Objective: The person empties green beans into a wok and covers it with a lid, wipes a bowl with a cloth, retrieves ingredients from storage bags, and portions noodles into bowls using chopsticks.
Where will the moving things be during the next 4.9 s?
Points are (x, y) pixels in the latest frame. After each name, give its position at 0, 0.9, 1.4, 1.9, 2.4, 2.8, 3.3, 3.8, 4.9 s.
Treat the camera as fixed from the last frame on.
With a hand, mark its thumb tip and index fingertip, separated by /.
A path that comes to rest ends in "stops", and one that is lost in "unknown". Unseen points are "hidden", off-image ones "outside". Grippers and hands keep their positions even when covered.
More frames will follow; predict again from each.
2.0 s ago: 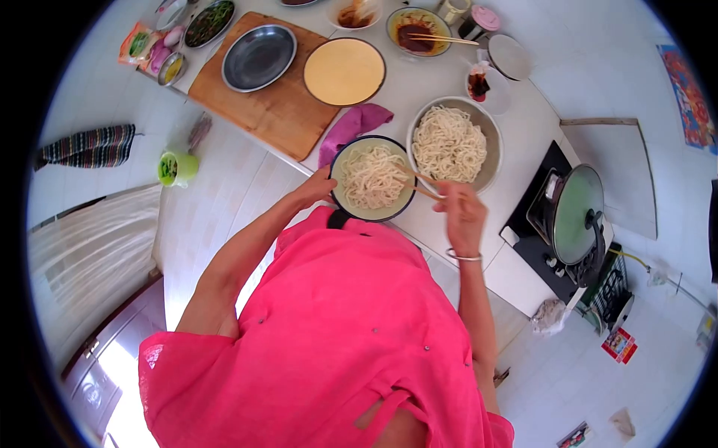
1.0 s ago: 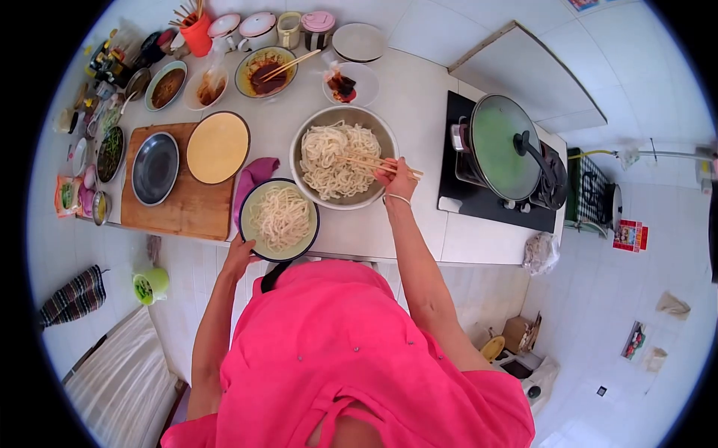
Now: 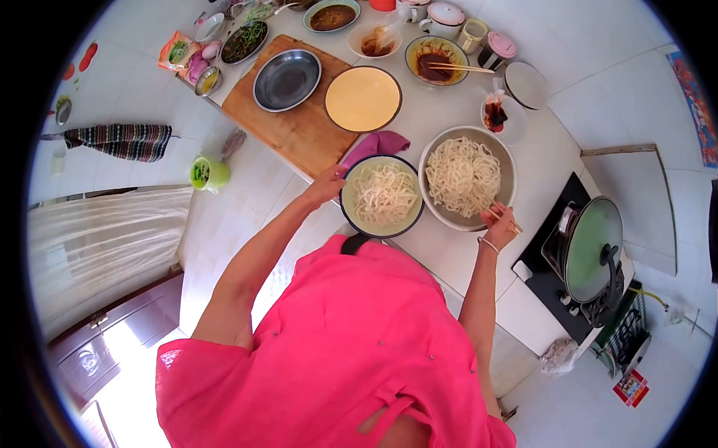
yellow enamel bowl: (363, 99) (366, 100) (379, 105) (396, 113) (409, 122) (435, 143) (448, 166) (439, 183) (387, 125)
pair of long wooden chopsticks: (498, 216) (526, 220) (540, 224) (549, 226) (585, 232) (645, 241) (540, 199) (526, 182) (521, 214)
portion of white noodles: (463, 176) (470, 173) (481, 171) (487, 169) (520, 161) (565, 132) (445, 164) (439, 181) (387, 125)
left hand: (345, 183)/(349, 171) (347, 126)/(348, 113) (353, 126)/(354, 110) (363, 135)/(370, 118) (378, 135)/(376, 110) (408, 152)/(407, 127) (414, 176)/(423, 149) (399, 180)/(419, 152) (352, 139)/(366, 122)
right hand: (511, 208)/(499, 204) (552, 227)/(537, 220) (566, 231)/(551, 222) (574, 233)/(560, 222) (611, 246)/(597, 230) (671, 262)/(658, 237) (591, 199)/(570, 196) (559, 192)/(542, 186) (546, 220)/(533, 216)

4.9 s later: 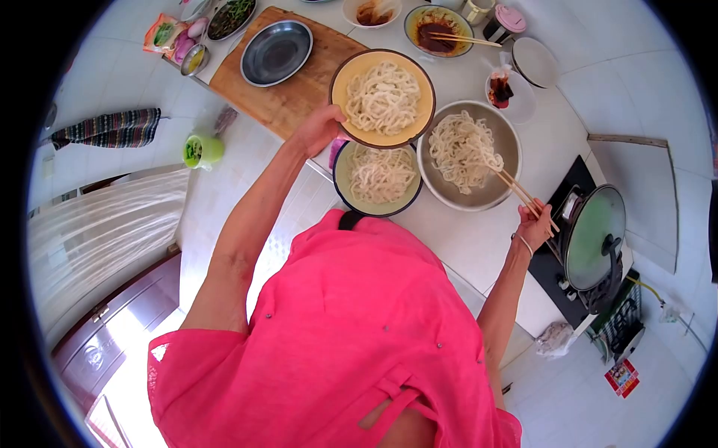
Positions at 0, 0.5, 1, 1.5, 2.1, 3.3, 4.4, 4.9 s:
yellow enamel bowl: (383, 99) (394, 103) (414, 112) (462, 142) (458, 138) (443, 120) (350, 68) (391, 95)
pair of long wooden chopsticks: (525, 198) (561, 213) (614, 237) (559, 204) (520, 204) (549, 189) (492, 157) (446, 128)
portion of white noodles: (383, 99) (394, 102) (413, 112) (463, 144) (456, 136) (443, 120) (353, 70) (392, 95)
left hand: (344, 115)/(359, 96) (356, 117)/(365, 88) (377, 125)/(387, 93) (420, 150)/(437, 121) (418, 150)/(435, 121) (401, 131)/(421, 112) (328, 93)/(341, 82) (355, 115)/(370, 96)
right hand: (551, 207)/(537, 200) (589, 233)/(576, 220) (642, 270)/(632, 251) (606, 222)/(585, 209) (543, 217)/(535, 208) (585, 204)/(569, 193) (516, 165)/(506, 162) (496, 133)/(478, 130)

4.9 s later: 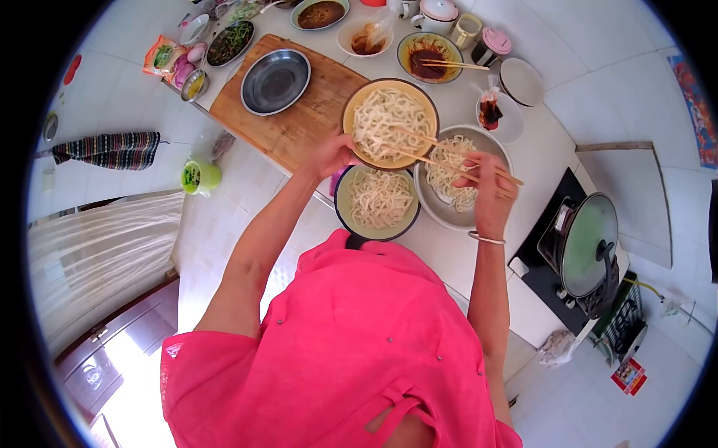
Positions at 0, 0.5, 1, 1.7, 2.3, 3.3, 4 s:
yellow enamel bowl: (389, 124) (399, 134) (367, 113) (352, 105) stops
pair of long wooden chopsticks: (443, 156) (473, 171) (453, 204) (425, 214) (443, 223) (527, 214) (389, 128)
portion of white noodles: (390, 124) (398, 134) (367, 115) (352, 108) stops
left hand: (356, 145)/(369, 125) (364, 151)/(376, 131) (341, 135)/(355, 122) (334, 130)/(345, 118) (337, 132)/(348, 125) (341, 177)/(345, 160) (329, 163)/(335, 153)
right hand: (489, 158)/(473, 156) (504, 167)/(487, 164) (481, 198)/(467, 197) (446, 206)/(435, 206) (489, 215)/(469, 218) (567, 238)/(552, 228) (405, 122)/(400, 120)

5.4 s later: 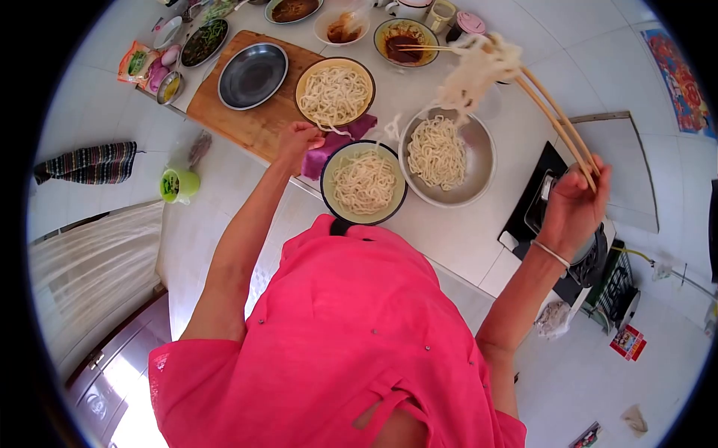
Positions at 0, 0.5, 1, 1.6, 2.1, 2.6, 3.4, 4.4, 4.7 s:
dark metal plate: (252, 76) (252, 76) (252, 76) (252, 76) (252, 76) (252, 76) (252, 76) (242, 68) (230, 60)
pair of long wooden chopsticks: (558, 125) (521, 179) (443, 151) (420, 134) (444, 100) (419, 75) (392, 104) (413, 117) (433, 117)
left hand: (317, 130)/(314, 127) (337, 151)/(350, 137) (333, 143)/(337, 136) (331, 101)/(333, 95) (324, 52)/(326, 43) (316, 76)/(317, 66) (312, 113)/(306, 107) (234, 97)/(238, 90) (260, 93)/(266, 93)
right hand: (612, 176)/(596, 158) (562, 199)/(547, 191) (465, 147)/(457, 146) (455, 130)/(440, 134) (507, 117)/(483, 111) (463, 74)/(440, 71) (420, 99)/(410, 100) (442, 120)/(434, 116) (467, 124)/(456, 121)

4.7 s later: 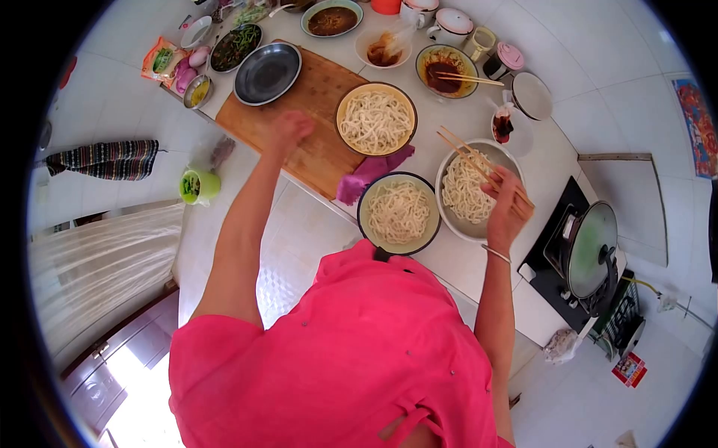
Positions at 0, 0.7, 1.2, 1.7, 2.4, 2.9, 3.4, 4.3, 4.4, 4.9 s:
yellow enamel bowl: (376, 119) (376, 119) (376, 119) (376, 119) (376, 119) (376, 119) (376, 119) (376, 119) (375, 119) (360, 108)
large steel basin: (479, 189) (479, 189) (483, 192) (491, 199) (319, 121) (271, 106) (258, 91) stops
dark metal plate: (267, 73) (268, 73) (264, 72) (263, 69) (190, 131) (184, 177) (254, 128) (506, 202) (504, 201) (487, 192)
pair of long wooden chopsticks: (480, 166) (490, 273) (488, 271) (506, 275) (404, 173) (325, 156) (422, 165) (497, 273) (496, 271) (479, 265)
portion of white noodles: (376, 121) (376, 121) (376, 121) (376, 121) (376, 121) (376, 121) (376, 121) (376, 121) (375, 121) (360, 110)
left hand: (298, 111)/(303, 111) (276, 92)/(278, 83) (264, 91)/(263, 86) (251, 102)/(254, 100) (193, 173)/(193, 177) (193, 225)/(192, 226) (232, 182)/(234, 179) (389, 158)/(392, 160) (376, 156)/(380, 156) (345, 136)/(347, 126)
right hand: (512, 177)/(501, 172) (513, 239)/(506, 239) (502, 229)/(500, 238) (521, 236)/(519, 247) (383, 126)/(391, 137) (303, 115)/(307, 119) (377, 121)/(372, 129) (509, 236)/(509, 243) (507, 235)/(508, 241) (490, 222)/(486, 233)

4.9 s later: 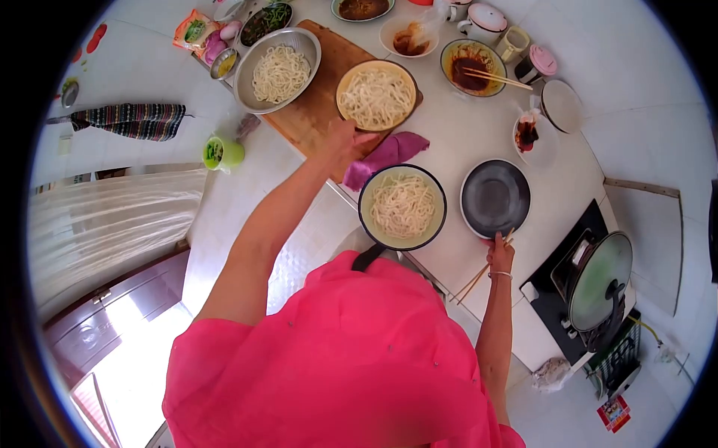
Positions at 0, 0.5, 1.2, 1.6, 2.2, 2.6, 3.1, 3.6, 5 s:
green bowl with dark rim: (403, 207) (403, 207) (404, 206) (418, 194) (437, 160) (444, 153) stops
pair of long wooden chopsticks: (478, 274) (466, 247) (478, 248) (468, 227) (478, 208) (478, 181) (484, 193) (490, 173) (496, 229)
purple cloth: (385, 155) (385, 155) (375, 160) (372, 163) (368, 180) (370, 178) (372, 179) (373, 180) (370, 167)
left hand: (358, 121)/(361, 112) (367, 177)/(374, 163) (363, 206)/(368, 197) (380, 190)/(388, 176) (401, 160)/(408, 145) (407, 155)/(413, 144) (408, 154)/(415, 142) (409, 157)/(414, 143) (410, 162)/(413, 152)
right hand: (498, 232)/(492, 242) (458, 247)/(454, 247) (520, 249)/(502, 247) (496, 229)/(478, 226) (498, 209)/(487, 203) (502, 181)/(488, 180) (502, 190)/(489, 190) (512, 173)/(500, 172) (521, 242)/(508, 232)

